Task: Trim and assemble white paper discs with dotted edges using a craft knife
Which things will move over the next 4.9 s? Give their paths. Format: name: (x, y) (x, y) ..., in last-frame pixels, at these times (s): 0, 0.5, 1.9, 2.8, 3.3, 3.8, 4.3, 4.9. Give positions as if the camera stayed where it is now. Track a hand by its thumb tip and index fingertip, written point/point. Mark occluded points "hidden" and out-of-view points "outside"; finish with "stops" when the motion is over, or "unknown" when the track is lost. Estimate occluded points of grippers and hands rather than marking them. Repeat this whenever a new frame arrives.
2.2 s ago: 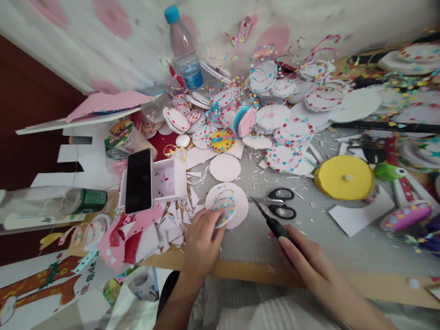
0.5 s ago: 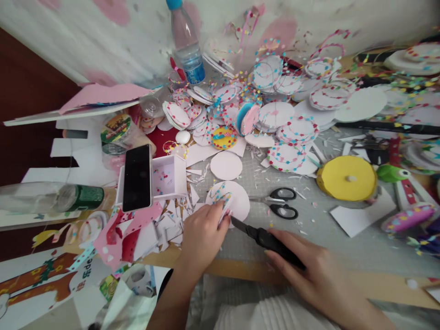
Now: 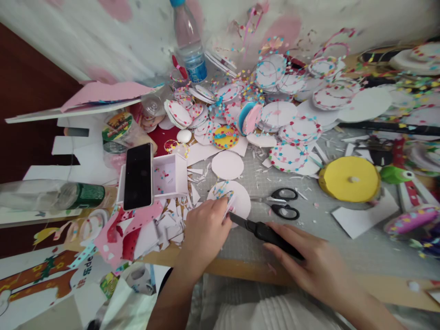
black craft knife: (266, 234) (263, 228) (268, 226) (332, 233) (332, 233) (332, 233) (332, 233) (306, 209)
white paper spinning top with colorful beaded wire: (225, 204) (225, 204) (224, 205) (241, 239) (242, 232) (254, 247) (231, 228) (232, 202)
left hand: (219, 211)/(227, 209) (220, 211)/(224, 217) (227, 209)/(226, 209) (242, 244)/(249, 232) (244, 241)/(250, 227) (253, 266)/(266, 252) (222, 232)/(229, 214) (218, 228)/(218, 216)
right hand: (272, 244)/(263, 227) (270, 238)/(262, 221) (271, 237)/(267, 221) (252, 239)/(254, 255) (270, 244)/(265, 236) (259, 250)/(264, 260) (278, 236)/(275, 234) (305, 215)/(303, 199)

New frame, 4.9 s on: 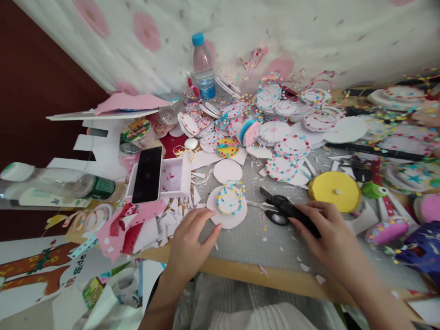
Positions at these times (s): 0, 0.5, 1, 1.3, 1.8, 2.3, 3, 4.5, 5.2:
black craft knife: (294, 212) (345, 224) (280, 215) (276, 220) (267, 220) (260, 234) (251, 232) (256, 236) (259, 240)
white paper spinning top with colorful beaded wire: (230, 202) (233, 206) (233, 210) (241, 222) (242, 230) (221, 208) (223, 209) (228, 207) (230, 212)
left hand: (216, 224)/(217, 213) (235, 214)/(242, 197) (225, 198)/(233, 192) (234, 215)/(240, 203) (249, 259)/(243, 205) (233, 227)/(217, 191) (230, 222)/(222, 195) (237, 224)/(223, 191) (233, 228)/(223, 194)
right hand: (294, 219)/(294, 205) (339, 233)/(338, 216) (269, 218)/(272, 208) (256, 220)/(263, 212) (252, 218)/(253, 211) (259, 241)/(251, 238) (255, 243)/(250, 247) (256, 246)/(253, 250) (262, 253)/(258, 251)

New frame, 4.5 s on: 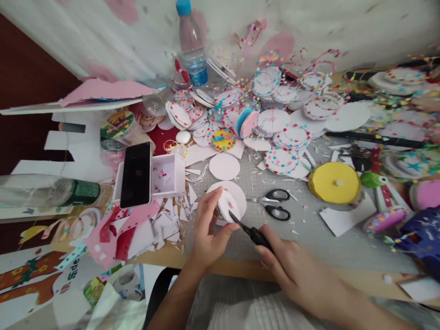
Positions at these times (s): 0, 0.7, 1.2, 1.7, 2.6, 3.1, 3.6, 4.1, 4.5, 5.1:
black craft knife: (260, 239) (263, 243) (266, 245) (270, 248) (264, 241) (269, 251) (274, 238) (257, 242) (252, 241) (251, 234)
white paper spinning top with colorful beaded wire: (228, 207) (230, 213) (228, 215) (225, 214) (227, 216) (231, 221) (225, 209) stops
left hand: (238, 225)/(222, 191) (235, 231)/(222, 194) (234, 240)/(217, 197) (243, 237)/(220, 212) (232, 236)/(214, 202) (222, 238)/(221, 203) (231, 224)/(222, 195) (231, 231)/(217, 200) (232, 230)/(215, 200) (230, 226)/(214, 199)
right hand: (258, 246)/(255, 249) (266, 254)/(260, 250) (270, 258)/(263, 251) (275, 262)/(267, 258) (264, 250)/(262, 246) (269, 263)/(267, 258) (275, 245)/(264, 238) (259, 246)/(252, 250) (253, 246)/(246, 244) (251, 238)/(247, 236)

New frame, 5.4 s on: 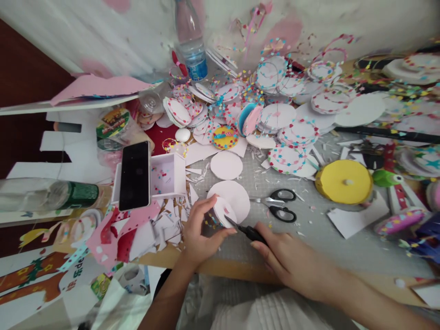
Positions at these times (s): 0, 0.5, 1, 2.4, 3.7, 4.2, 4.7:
black craft knife: (255, 236) (253, 233) (253, 234) (308, 229) (271, 215) (270, 208) (268, 203)
white paper spinning top with colorful beaded wire: (223, 212) (221, 213) (220, 215) (230, 196) (228, 204) stops
left hand: (233, 230)/(216, 200) (228, 230)/(212, 199) (227, 232)/(211, 200) (226, 210)/(223, 181) (239, 215)/(234, 185) stops
right hand: (255, 241)/(255, 244) (252, 239)/(253, 239) (252, 242)/(254, 242) (309, 244)/(300, 233) (273, 223)/(269, 223) (274, 214)/(276, 216) (268, 207)/(271, 211)

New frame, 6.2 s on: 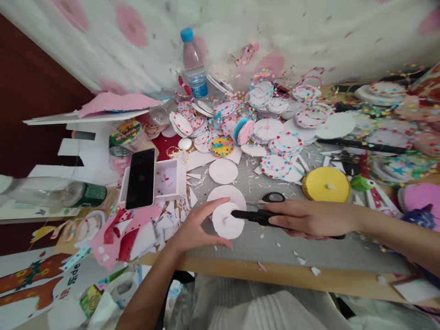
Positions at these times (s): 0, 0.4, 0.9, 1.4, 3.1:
black craft knife: (278, 219) (280, 220) (279, 220) (279, 219) (290, 232)
white paper spinning top with colorful beaded wire: (228, 220) (229, 219) (229, 214) (230, 212) (234, 227)
left hand: (231, 251)/(228, 200) (238, 251)/(228, 202) (241, 239)/(225, 197) (245, 233)/(223, 196) (236, 260)/(239, 209)
right hand: (268, 222)/(266, 230) (266, 222)/(267, 229) (262, 221)/(262, 225) (262, 220)/(267, 228) (272, 230)/(275, 242)

